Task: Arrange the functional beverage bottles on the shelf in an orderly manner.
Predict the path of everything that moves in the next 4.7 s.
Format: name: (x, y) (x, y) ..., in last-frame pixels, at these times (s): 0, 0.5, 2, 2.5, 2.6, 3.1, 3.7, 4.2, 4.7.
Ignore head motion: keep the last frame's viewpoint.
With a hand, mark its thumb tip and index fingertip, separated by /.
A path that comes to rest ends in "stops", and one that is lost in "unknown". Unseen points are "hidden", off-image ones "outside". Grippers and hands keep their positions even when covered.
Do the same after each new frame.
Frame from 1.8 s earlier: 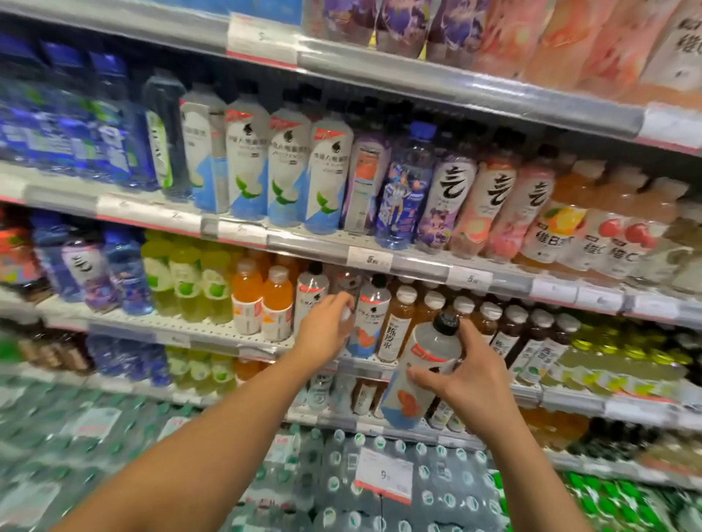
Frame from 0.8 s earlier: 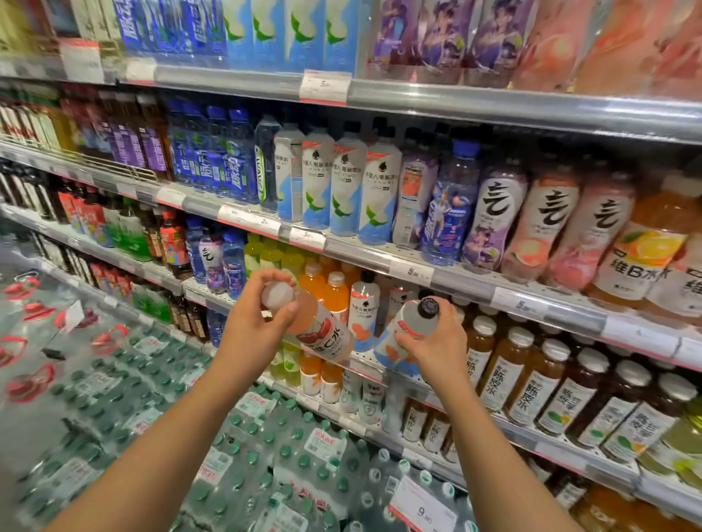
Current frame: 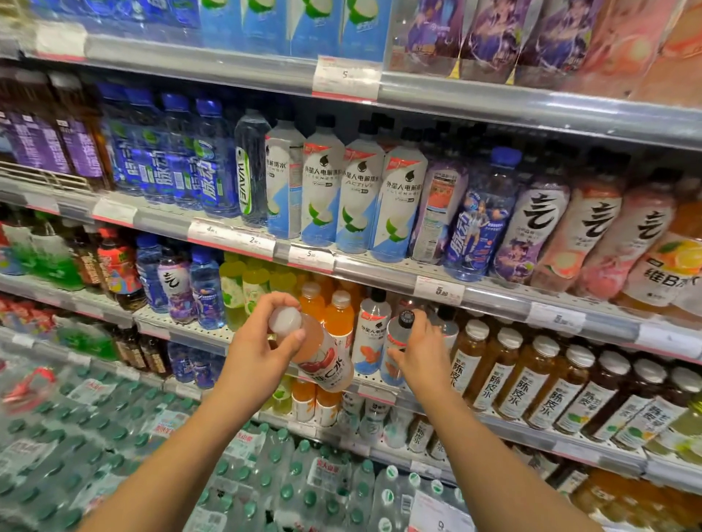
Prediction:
pink vitamin C water bottle with white cap: (316, 351) (308, 365) (279, 391) (302, 386) (311, 386) (367, 390) (594, 413) outside outside
left hand: (301, 331)/(297, 307) (297, 346)/(294, 323) (276, 362)/(271, 336) (294, 362)/(293, 338) (300, 361)/(300, 337) (351, 356)/(349, 332) (552, 365)/(547, 336) outside outside
right hand: (390, 349)/(414, 312) (396, 327)/(412, 310) (362, 317)/(384, 310) (364, 321)/(384, 307) (364, 321)/(384, 304) (377, 372)/(385, 335) (499, 419)/(509, 383) outside outside

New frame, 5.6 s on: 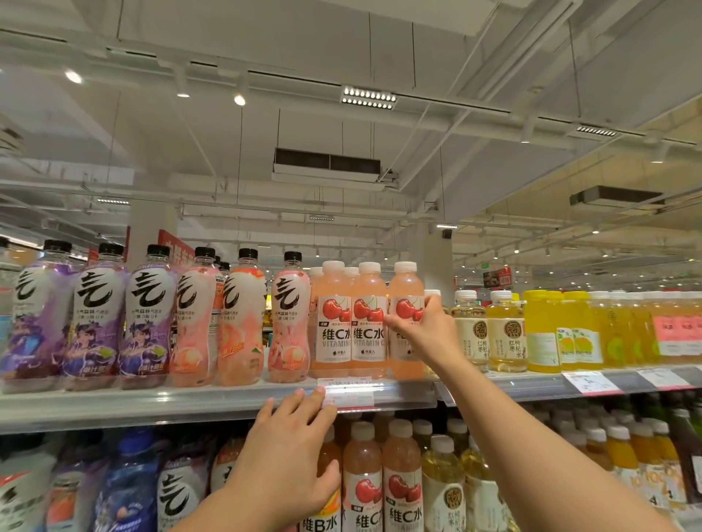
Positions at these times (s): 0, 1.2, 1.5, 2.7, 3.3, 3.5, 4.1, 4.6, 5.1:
pink vitamin C water bottle with white cap: (407, 320) (405, 320) (403, 321) (388, 320) stops
blue Mizone bottle with cartoon figure label: (129, 488) (129, 488) (129, 488) (129, 488) (129, 488) (129, 488) (122, 518) (127, 516) (98, 529)
left hand: (331, 497)/(321, 450) (339, 462)/(334, 421) (337, 452)/(336, 401) outside outside outside outside outside outside
right hand: (379, 316)/(415, 307) (390, 339)/(418, 329) (392, 348)/(413, 337) outside outside outside/(71, 516) (91, 483)/(148, 419) (87, 491)/(151, 442) outside/(96, 483)

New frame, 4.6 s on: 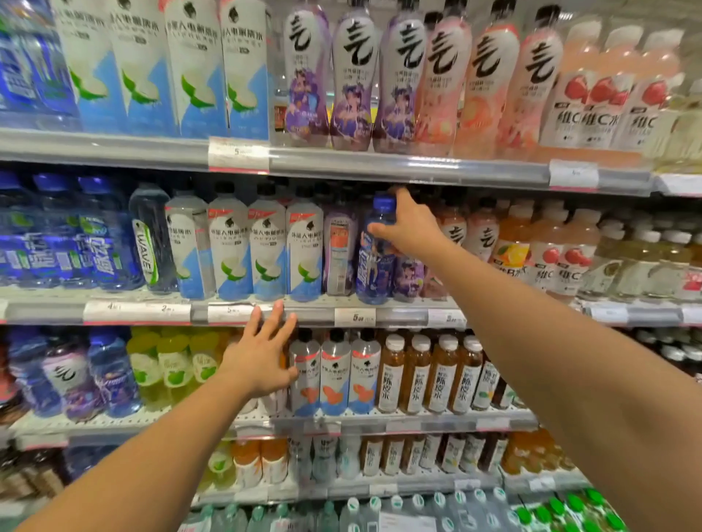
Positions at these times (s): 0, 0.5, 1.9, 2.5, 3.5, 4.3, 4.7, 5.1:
blue Mizone bottle with cartoon figure label: (376, 250) (370, 254) (223, 365) (104, 384) (12, 383) outside outside outside
purple sparkling water bottle with black cap: (70, 377) (70, 377) (70, 377) (70, 386) outside outside (76, 413) (113, 414)
blue Mizone bottle with blue cap: (33, 373) (33, 373) (33, 373) (33, 373) (33, 373) (33, 373) (33, 373) (40, 390)
left hand: (302, 366)/(296, 310) (300, 367)/(295, 312) (118, 402)/(123, 387) (72, 358)/(57, 333) outside outside (58, 376)/(50, 367) (25, 372)/(25, 343)
right hand: (368, 227)/(394, 202) (356, 246)/(374, 222) (237, 347)/(247, 338) (122, 384)/(145, 360) (30, 380)/(68, 345) (28, 381)/(39, 350) (40, 437)/(82, 398) (73, 431)/(111, 392)

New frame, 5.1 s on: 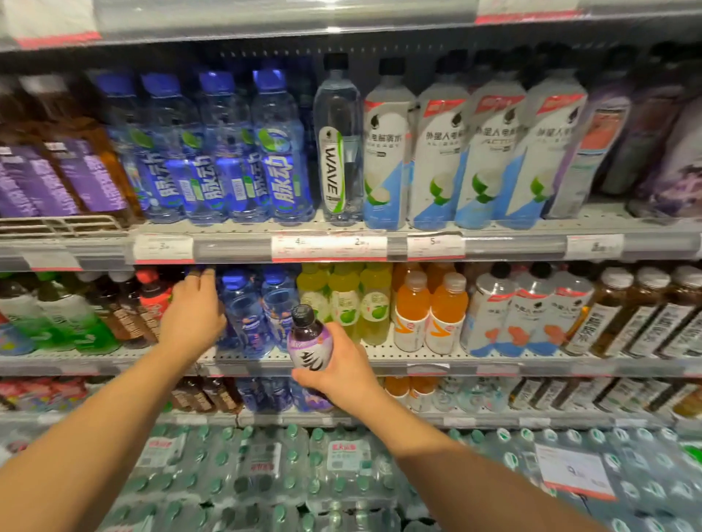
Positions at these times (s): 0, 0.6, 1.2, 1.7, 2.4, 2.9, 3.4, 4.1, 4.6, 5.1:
purple sparkling water bottle with black cap: (310, 356) (302, 349) (318, 346) (326, 348) (332, 348) (348, 344) (378, 342) (429, 344) (520, 331) (690, 231)
blue Mizone bottle with blue cap: (223, 329) (214, 317) (210, 318) (217, 335) (209, 316) stops
left hand: (212, 313)/(203, 283) (207, 291)/(191, 287) (203, 299)/(191, 278) (251, 299)/(231, 271) (280, 292)/(266, 268) (284, 291)/(280, 260) (296, 294)/(290, 264) (308, 282)/(300, 265) (422, 315)/(418, 285) (556, 293)/(558, 236)
right hand: (293, 376)/(311, 336) (286, 365)/(307, 326) (299, 363)/(319, 324) (305, 366)/(324, 321) (312, 367)/(330, 326) (329, 361)/(347, 323) (357, 359)/(377, 321) (410, 362)/(430, 327) (498, 350)/(516, 308) (666, 244)/outside

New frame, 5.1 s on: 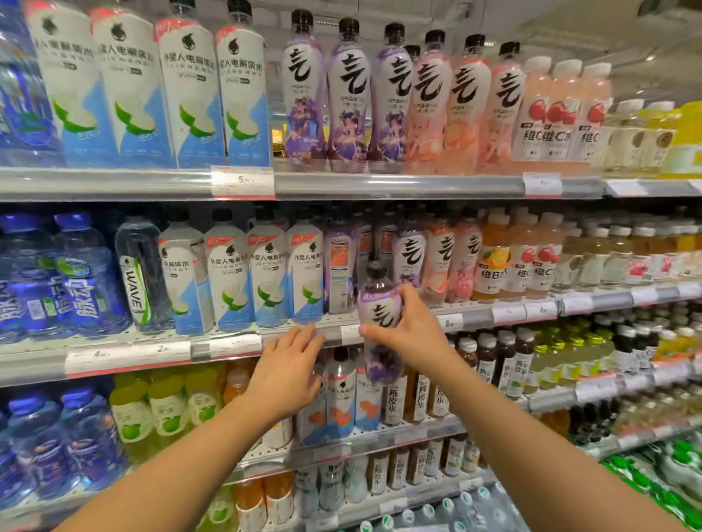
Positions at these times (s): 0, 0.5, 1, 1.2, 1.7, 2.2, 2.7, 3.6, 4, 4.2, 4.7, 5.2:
purple sparkling water bottle with black cap: (380, 321) (381, 254) (371, 268) (371, 267) (373, 264) (371, 267) (371, 267) (371, 267) (371, 267) (371, 267) hidden hidden
left hand: (324, 374)/(324, 328) (319, 389)/(321, 338) (320, 388)/(322, 337) (319, 389)/(322, 339) (319, 388)/(322, 338) (319, 390)/(323, 345) (208, 486)/(218, 452) outside outside outside outside outside
right hand: (359, 332)/(385, 305) (362, 262)/(393, 243) (360, 262)/(390, 222) (363, 258)/(392, 216) (371, 260)/(393, 229) (372, 287)/(389, 265) (281, 440)/(282, 410) outside outside outside outside outside

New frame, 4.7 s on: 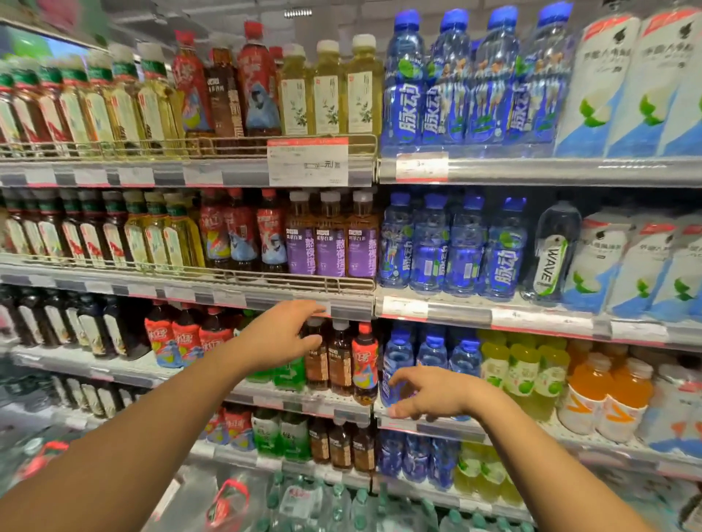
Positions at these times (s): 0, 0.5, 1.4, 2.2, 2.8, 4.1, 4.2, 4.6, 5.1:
red-label iced tea bottle with red cap: (364, 363) (364, 361) (369, 366) (355, 374) (323, 306) (293, 157) (292, 157) (297, 160) (288, 160)
brown tea bottle with white cap: (226, 101) (226, 101) (226, 101) (226, 101) (226, 101) (237, 114) (237, 114) (235, 112) (228, 102)
left hand: (323, 337)/(325, 304) (324, 328)/(315, 283) (311, 337)/(311, 291) (296, 327)/(311, 287) (231, 165)/(241, 160) (227, 66)/(207, 21) (227, 64)/(214, 36) (224, 43)/(205, 20) (226, 52)/(216, 37)
right hand: (386, 411)/(389, 383) (355, 357)/(366, 327) (353, 353)/(368, 341) (334, 377)/(333, 351) (298, 304)/(296, 273) (268, 126)/(277, 89) (270, 127)/(274, 93) (275, 131)/(276, 93) (264, 130)/(266, 94)

